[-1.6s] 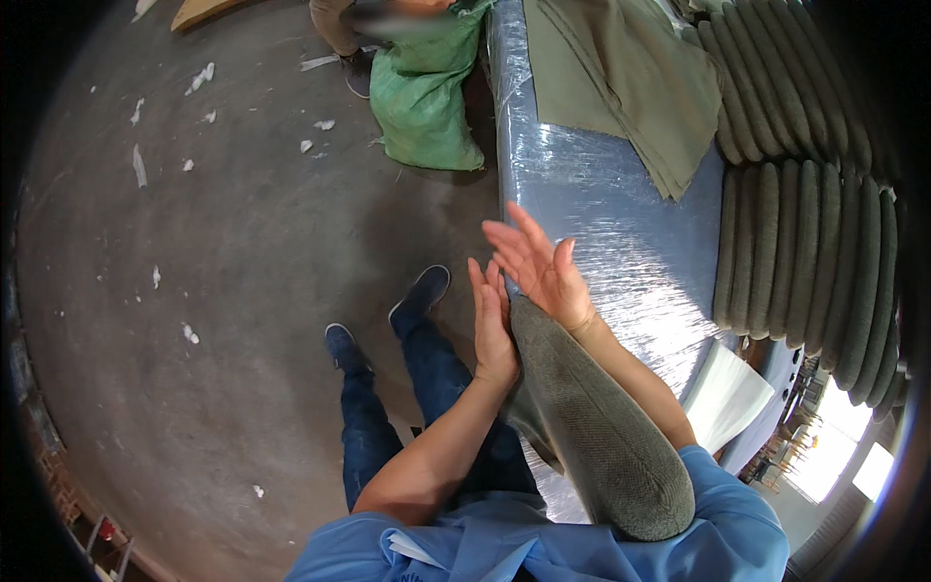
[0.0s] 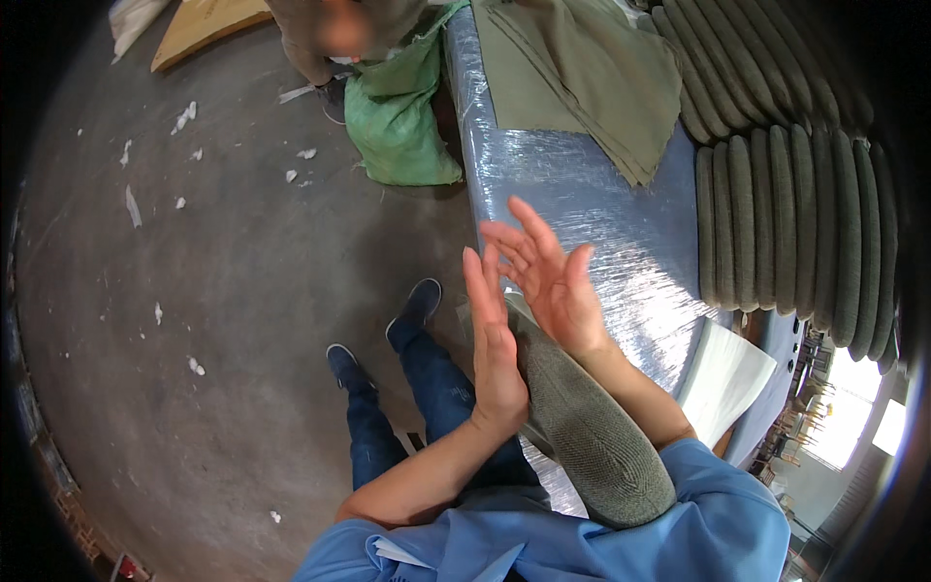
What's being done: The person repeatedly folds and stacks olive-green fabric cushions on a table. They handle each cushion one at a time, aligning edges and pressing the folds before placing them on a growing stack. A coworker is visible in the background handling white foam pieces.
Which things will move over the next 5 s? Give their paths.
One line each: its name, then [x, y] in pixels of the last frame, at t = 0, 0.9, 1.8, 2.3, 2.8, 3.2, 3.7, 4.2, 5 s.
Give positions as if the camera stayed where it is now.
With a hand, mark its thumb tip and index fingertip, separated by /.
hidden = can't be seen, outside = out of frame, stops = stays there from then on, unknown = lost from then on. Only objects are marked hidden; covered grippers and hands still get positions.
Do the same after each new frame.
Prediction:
olive-green fabric cushion: [586, 422] [609, 451] [504, 388] [581, 420] [584, 413] [582, 409] stops
left hand: [489, 327]/[463, 255] [535, 407]/[489, 260] [620, 534]/[641, 406] [518, 343]/[505, 279] [484, 290]/[464, 260] [475, 285]/[461, 259] [475, 273]/[459, 249] [469, 260]/[461, 244] [471, 264]/[459, 245]
right hand: [601, 248]/[509, 203] [690, 385]/[569, 245] [698, 443]/[606, 253] [627, 285]/[526, 213] [580, 262]/[507, 221] [565, 255]/[504, 220] [554, 251]/[498, 221] [547, 257]/[491, 232] [547, 243]/[487, 222]

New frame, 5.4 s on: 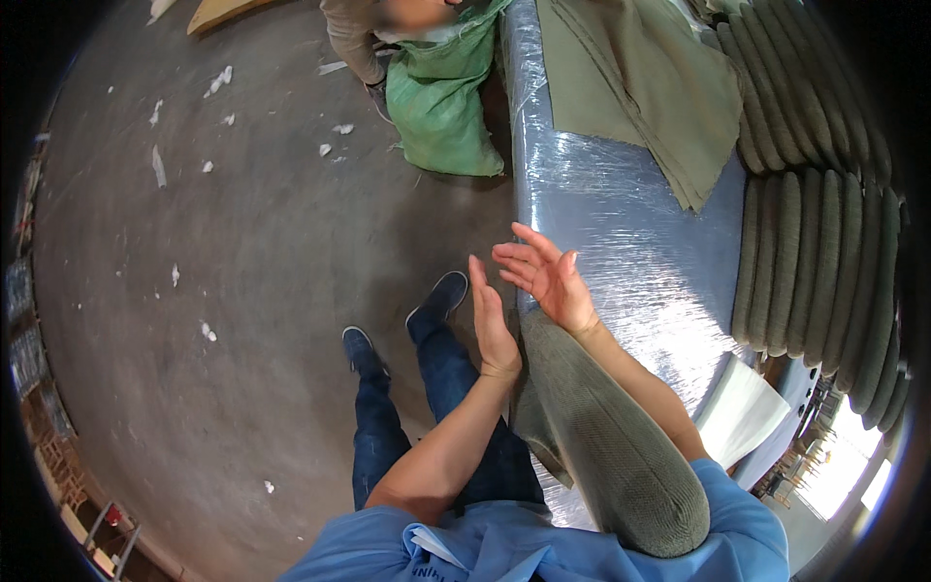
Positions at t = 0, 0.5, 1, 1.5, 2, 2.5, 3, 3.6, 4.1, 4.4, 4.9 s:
olive-green fabric cushion: [604, 432] [602, 430] [604, 432] [607, 433] [620, 433] [634, 444] [649, 463] [644, 467] [672, 465] [606, 407] [599, 472]
left hand: [478, 279]/[471, 253] [477, 267]/[475, 240] [487, 266]/[485, 244] [477, 247]/[481, 225] [531, 316]/[512, 261] [572, 371]/[537, 272] [622, 424]/[583, 265] [568, 473]/[535, 317] outside/[483, 377] [719, 550]/[773, 382] [545, 368]/[549, 333]
right hand: [582, 249]/[516, 225] [594, 249]/[523, 231] [601, 249]/[528, 229] [594, 266]/[527, 247] [635, 286]/[558, 235] [682, 298]/[575, 213] [692, 359]/[600, 264] [761, 386]/[636, 237] [814, 403]/[749, 241] [789, 473]/[748, 304] [669, 393]/[613, 324]

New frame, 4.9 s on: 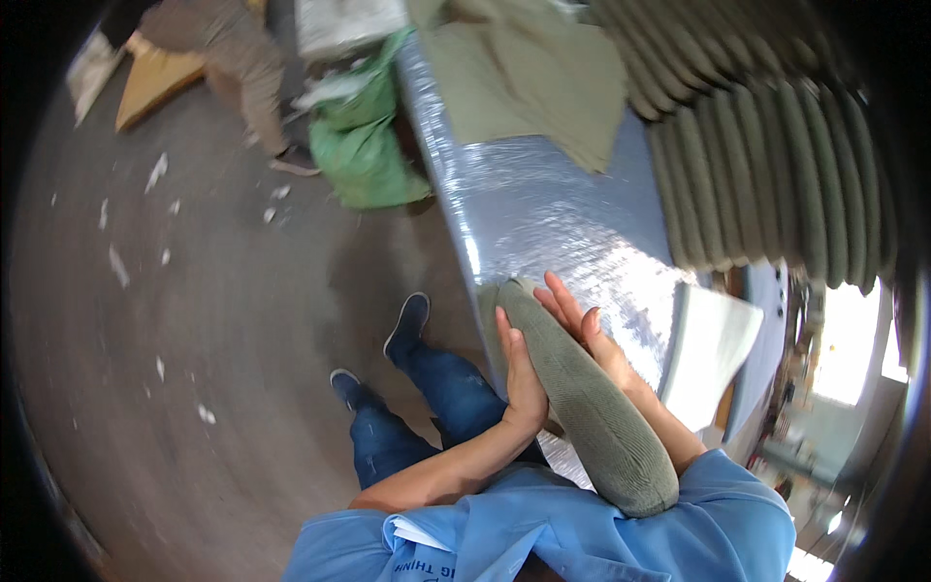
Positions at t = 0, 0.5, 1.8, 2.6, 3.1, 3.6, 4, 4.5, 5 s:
olive-green fabric cushion: [582, 400] [723, 448] [653, 348] [645, 317] [661, 354] [666, 344] [676, 348] [682, 350] [665, 343]
left hand: [505, 330]/[503, 307] [789, 367]/[784, 296] [729, 299]/[721, 223] [742, 224]/[723, 218] [764, 247]/[753, 257] [763, 234]/[745, 247] [759, 230]/[765, 226] [775, 246]/[757, 255] [774, 238]/[743, 258]
right hand: [604, 308]/[548, 279] [799, 475]/[817, 366] [726, 311]/[713, 272] [694, 326]/[684, 298] [753, 279]/[763, 258] [766, 276]/[767, 265] [754, 284]/[762, 270] [775, 271]/[759, 276] [772, 237]/[756, 250]

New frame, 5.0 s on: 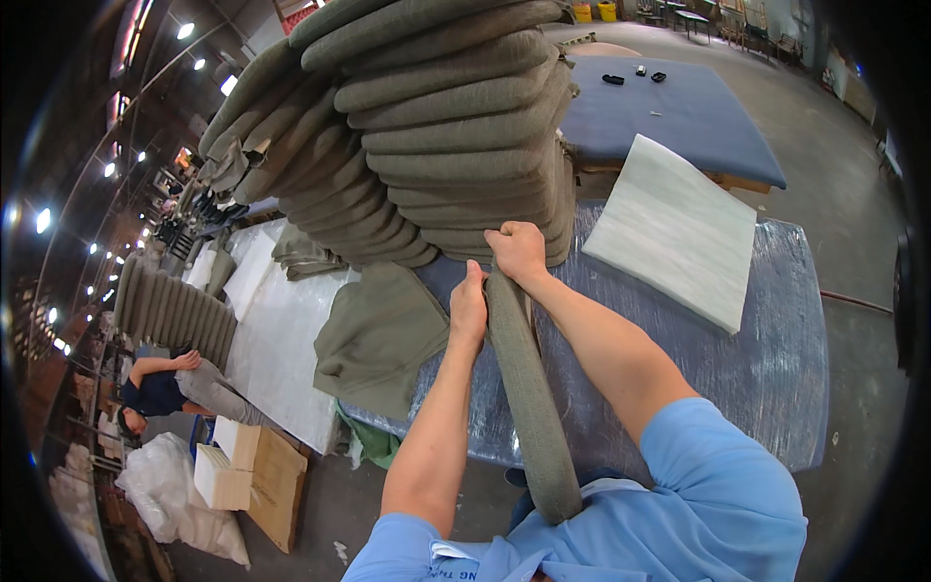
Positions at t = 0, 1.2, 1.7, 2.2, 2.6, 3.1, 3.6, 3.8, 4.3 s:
olive-green fabric cushion: [529, 393] [536, 383] [529, 385] [525, 389] [519, 386] [490, 430] [503, 406] [483, 395] [475, 401]
left hand: [471, 259]/[497, 282] [490, 314]/[482, 284] [456, 258]/[459, 252] [449, 219]/[455, 233] [455, 229]/[467, 235] [377, 383]/[366, 362] [477, 456]/[494, 457] [488, 438]/[508, 438] [429, 406]/[418, 368]
right hand: [489, 232]/[503, 248] [505, 252]/[494, 259] [496, 253]/[484, 266] [482, 261]/[475, 276] [481, 262]/[481, 271] [583, 379]/[592, 381] [531, 262]/[508, 288] [472, 241]/[442, 287] [480, 339]/[448, 327]

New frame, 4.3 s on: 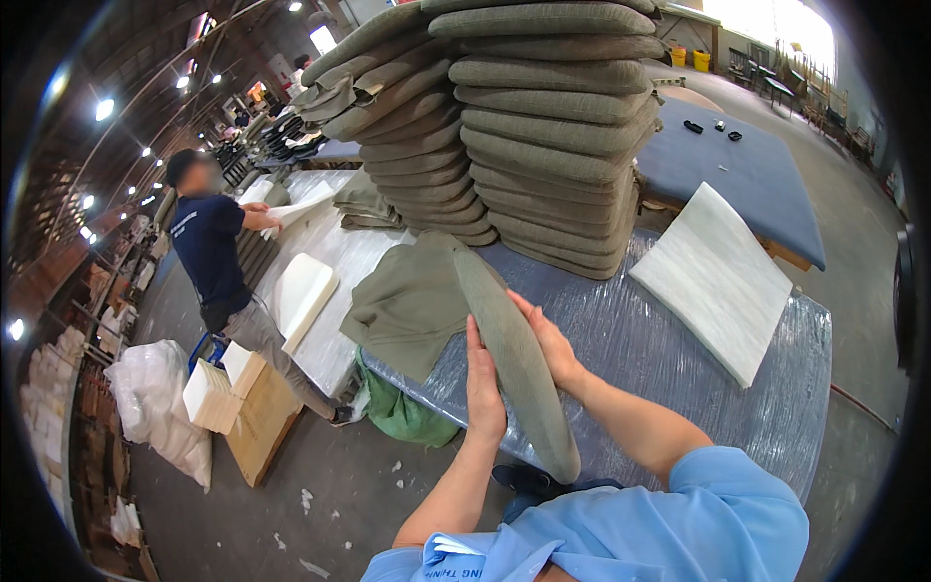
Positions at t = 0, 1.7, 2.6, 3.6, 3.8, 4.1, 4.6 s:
olive-green fabric cushion: [516, 364] [510, 364] [512, 369] [502, 381] [500, 381] [508, 377] [509, 375]
left hand: [478, 352]/[473, 319] [505, 363]/[475, 335] [504, 384]/[489, 350] [501, 348]/[478, 308] [499, 305]/[473, 276] [511, 297]/[486, 272] [505, 288]/[482, 265]
right hand: [538, 307]/[508, 292] [512, 330]/[507, 316] [544, 353]/[525, 330] [521, 345]/[522, 332] [512, 292]/[518, 281] [501, 228]/[505, 238] [505, 222]/[517, 253]

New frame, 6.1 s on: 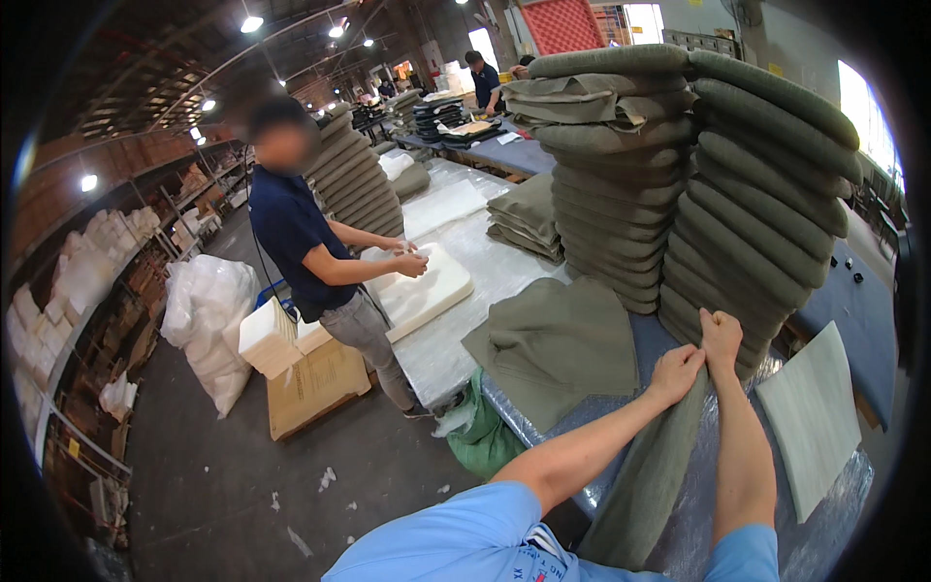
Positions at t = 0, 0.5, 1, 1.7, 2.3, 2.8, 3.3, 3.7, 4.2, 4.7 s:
left hand: [703, 347]/[696, 359] [678, 384]/[701, 352] [677, 359]/[692, 343] [700, 316]/[701, 315] [699, 301]/[693, 307] [677, 364]/[687, 349] [695, 343]/[694, 342] [707, 350]/[698, 359] [700, 345]/[690, 358] [674, 349]/[678, 344]
right hand: [703, 306]/[717, 331] [718, 346]/[709, 348] [727, 344]/[720, 348] [715, 347]/[704, 347] [705, 349]/[697, 348] [708, 344]/[697, 347] [714, 340]/[707, 346] [718, 317]/[717, 347] [699, 309]/[711, 335] [699, 337]/[693, 343]

